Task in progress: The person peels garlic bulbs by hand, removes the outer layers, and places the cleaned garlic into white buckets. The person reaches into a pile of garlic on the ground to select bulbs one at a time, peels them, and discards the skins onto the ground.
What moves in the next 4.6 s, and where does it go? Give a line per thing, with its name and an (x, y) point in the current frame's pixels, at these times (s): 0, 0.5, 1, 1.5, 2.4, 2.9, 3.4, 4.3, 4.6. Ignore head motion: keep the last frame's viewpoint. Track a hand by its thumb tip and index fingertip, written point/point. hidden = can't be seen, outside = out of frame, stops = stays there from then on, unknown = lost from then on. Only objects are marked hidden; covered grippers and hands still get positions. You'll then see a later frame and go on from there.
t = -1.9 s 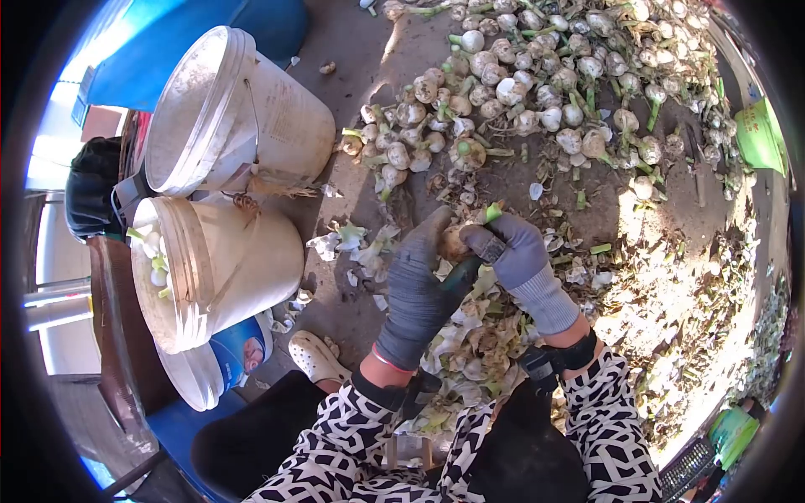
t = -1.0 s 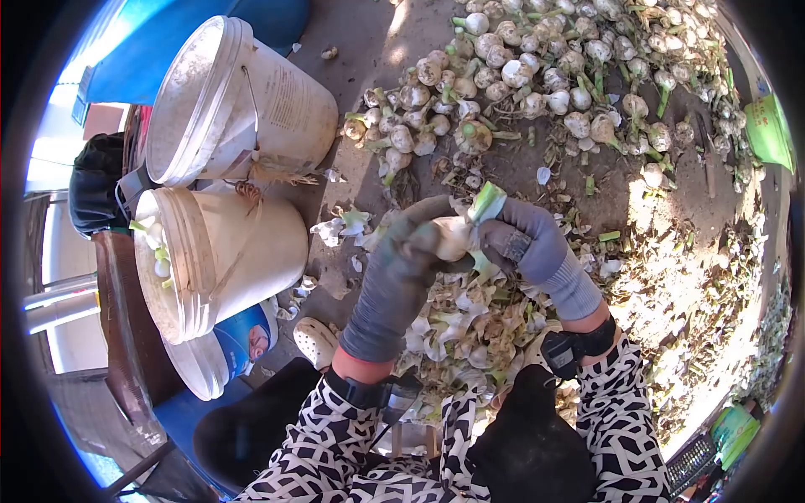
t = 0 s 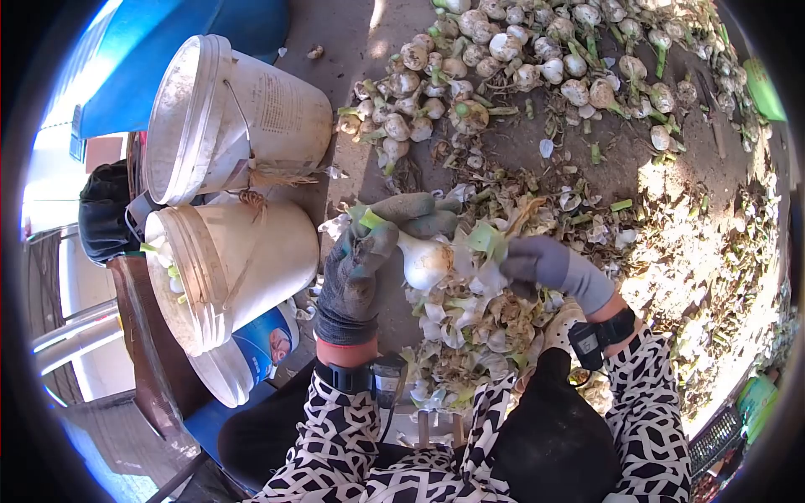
garlic bulb with green stem: (425, 262) (439, 246) (421, 250) (418, 249) hidden hidden hidden hidden hidden
large garlic bulb with thick stem: (469, 117) (469, 117) (469, 117) (469, 117) (456, 123) (456, 191) (446, 248) (434, 225) (448, 225)
left hand: (379, 237)/(422, 199) (425, 238)/(448, 198) (371, 219)/(413, 182) (385, 217)/(405, 185) (419, 187)/(386, 145) (484, 232)/(438, 159) (427, 199)/(453, 204) (388, 206)/(421, 183) (442, 243)/(444, 207)
right hand: (522, 270)/(512, 268) (448, 280)/(469, 259) (475, 282)/(483, 289) (438, 260)/(454, 248) (459, 121)/(468, 107) (481, 175)/(478, 167) (491, 266)/(470, 242) (507, 319)/(520, 288) (453, 258)/(480, 237)

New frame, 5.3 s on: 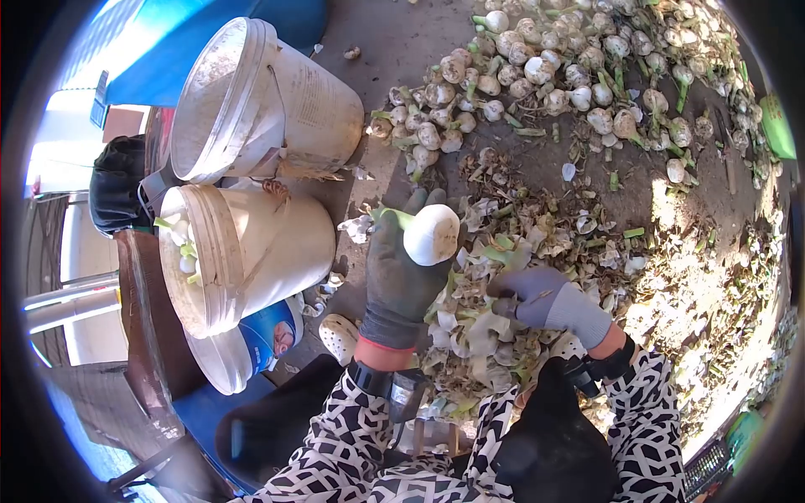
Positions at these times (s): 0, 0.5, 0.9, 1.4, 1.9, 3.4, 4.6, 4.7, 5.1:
large garlic bulb with thick stem: (430, 234) (162, 261) (186, 278) hidden hidden hidden hidden hidden hidden
garlic bulb with green stem: (452, 141) (443, 140) (400, 179) (438, 208) (451, 235) (388, 215) hidden hidden hidden
heap of garlic skins: (503, 283) (503, 283) (503, 283) (503, 283) (503, 283) (503, 283) (607, 287) (635, 328) (641, 392)
left hand: (382, 213)/(427, 197) (157, 253)/(131, 236) (420, 206)/(381, 168) (457, 233)/(427, 178) (475, 257)/(449, 201) (367, 193)/(385, 184) (408, 290)/(408, 283) (447, 343)/(441, 337) (454, 463)/(454, 464)
right hand: (497, 314)/(500, 305) (448, 164)/(457, 140) (424, 176)/(419, 158) (476, 200)/(476, 201) (475, 215)/(476, 213) (517, 408)/(498, 412) (601, 297)/(600, 272) (620, 349)/(632, 313) (626, 388)/(638, 364)

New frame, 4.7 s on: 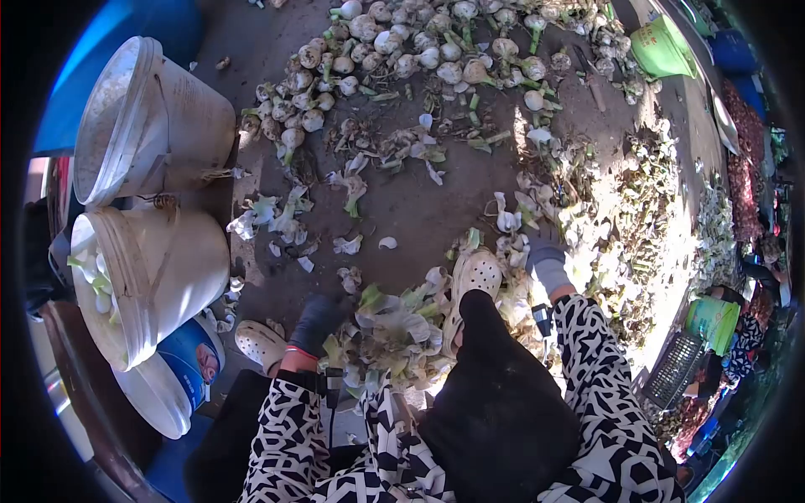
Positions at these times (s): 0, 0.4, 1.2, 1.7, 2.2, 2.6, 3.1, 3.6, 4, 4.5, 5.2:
garlic bulb with slim stem: (533, 101) (533, 101) (533, 101) (539, 104) (605, 72) hidden outside (489, 268) (514, 230) (404, 196) (442, 337)
heap of garlic skins: (535, 245) (567, 301) (590, 258) hidden hidden hidden hidden hidden hidden hidden hidden
left hand: (354, 307)/(347, 305) (414, 430)/(416, 431) (337, 349)/(338, 354) (389, 199)/(386, 201) (579, 77)/(570, 77) unknown
right hand: (527, 268)/(527, 233) (550, 302)/(552, 278) (585, 198)/(590, 186) (545, 112)/(543, 98) (606, 87)/(607, 53) unknown

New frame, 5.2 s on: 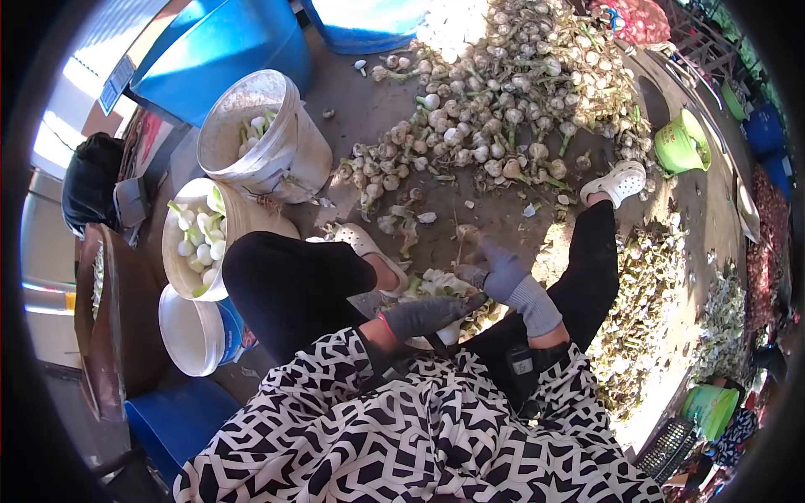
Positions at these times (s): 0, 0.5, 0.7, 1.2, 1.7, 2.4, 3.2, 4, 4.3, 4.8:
garlic bulb with slim stem: (445, 331) (411, 288) (167, 190) hidden hidden hidden hidden hidden hidden hidden
garlic bulb with long stem: hidden hidden hidden hidden hidden (465, 128) (403, 154) (368, 165) (352, 155) (359, 159)
left hand: (455, 312)/(481, 296) (424, 291)/(435, 244) (191, 182)/(183, 156) (371, 163)/(378, 146) (358, 168)/(371, 181) (372, 197)/(368, 192) (405, 165)/(400, 131) (370, 151)/(382, 159) (343, 136)/(362, 138) (351, 148)/(365, 147)
right hand: (468, 263)/(477, 232) (498, 255)/(490, 250) (493, 242)/(486, 229) (398, 175)/(407, 156) (367, 170)/(350, 175) (447, 129)/(471, 125) (414, 147)/(415, 152) (382, 155)/(366, 162) (437, 177)/(419, 185) (421, 225)/(423, 227)

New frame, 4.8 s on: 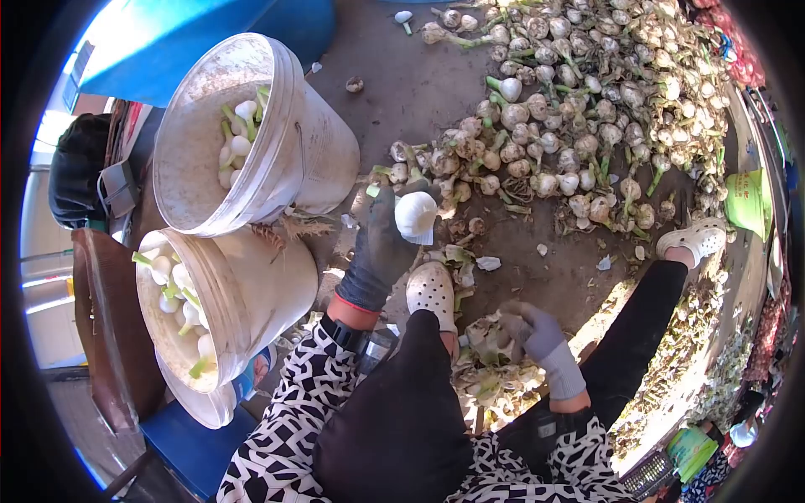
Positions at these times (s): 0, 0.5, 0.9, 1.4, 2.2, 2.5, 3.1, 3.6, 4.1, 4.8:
garlic bulb with long stem: (415, 215) (155, 272) hidden hidden hidden hidden hidden hidden hidden hidden
large tan garlic bulb: (600, 210) (600, 210) (571, 221) (476, 234) (411, 259) (394, 260) (396, 246) (277, 280) hidden hidden
small garlic bulb with stem: (580, 205) (580, 205) (580, 205) (580, 205) (580, 205) (580, 205) (580, 205) (580, 205) (476, 253) (379, 277)
left hand: (404, 197)/(425, 189) (134, 279)/(131, 247) (490, 256)/(503, 195) (487, 270)/(472, 204) (379, 215)/(415, 220) (385, 222)/(403, 228) (364, 214)/(392, 213) (229, 263)/(249, 242) (436, 275)/(423, 222) (395, 216)/(420, 242)
right hand: (500, 328)/(496, 318) (578, 253)/(581, 226) (580, 240)/(585, 221) (512, 229)/(503, 216) (444, 261)/(410, 259) (475, 277)/(442, 282) (432, 276)/(444, 275) (498, 263)/(509, 254) (477, 236)/(489, 237) (394, 305)/(384, 305)

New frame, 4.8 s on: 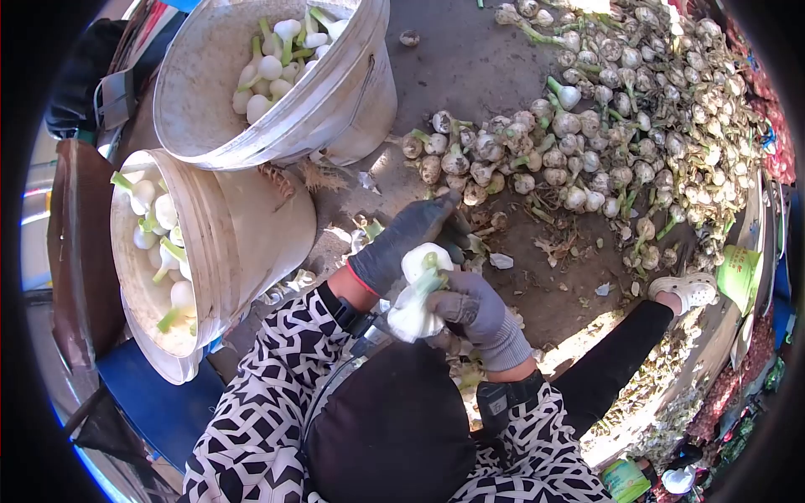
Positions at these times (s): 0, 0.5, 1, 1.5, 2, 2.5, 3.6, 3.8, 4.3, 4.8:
small garlic bulb with stem: (425, 265) (400, 214) (391, 227) hidden hidden hidden hidden hidden hidden hidden
small garlic bulb with stem: (474, 194) (474, 194) (474, 194) (452, 194) (456, 236) (460, 248) (452, 233) (423, 207) hidden hidden
dirty garlic bulb with stem: hidden hidden hidden hidden hidden hidden (534, 184) (534, 184) (498, 184) (483, 191)
left hand: (446, 196)/(460, 230) (388, 184)/(414, 187) (363, 188)/(394, 188) (334, 266)/(294, 194) (455, 263)/(455, 205) (459, 227)/(466, 209) (434, 193)/(470, 204) (410, 183)/(429, 176) (447, 218)/(439, 163) (479, 242)/(460, 166)
right hand: (434, 300)/(417, 295) (516, 300)/(489, 299) (481, 274)/(491, 252) (457, 209)/(453, 187) (474, 235)/(471, 242) (482, 257)/(462, 257) (453, 265)/(451, 253) (461, 302)/(454, 293) (472, 198)/(492, 199) (483, 219)/(480, 215)

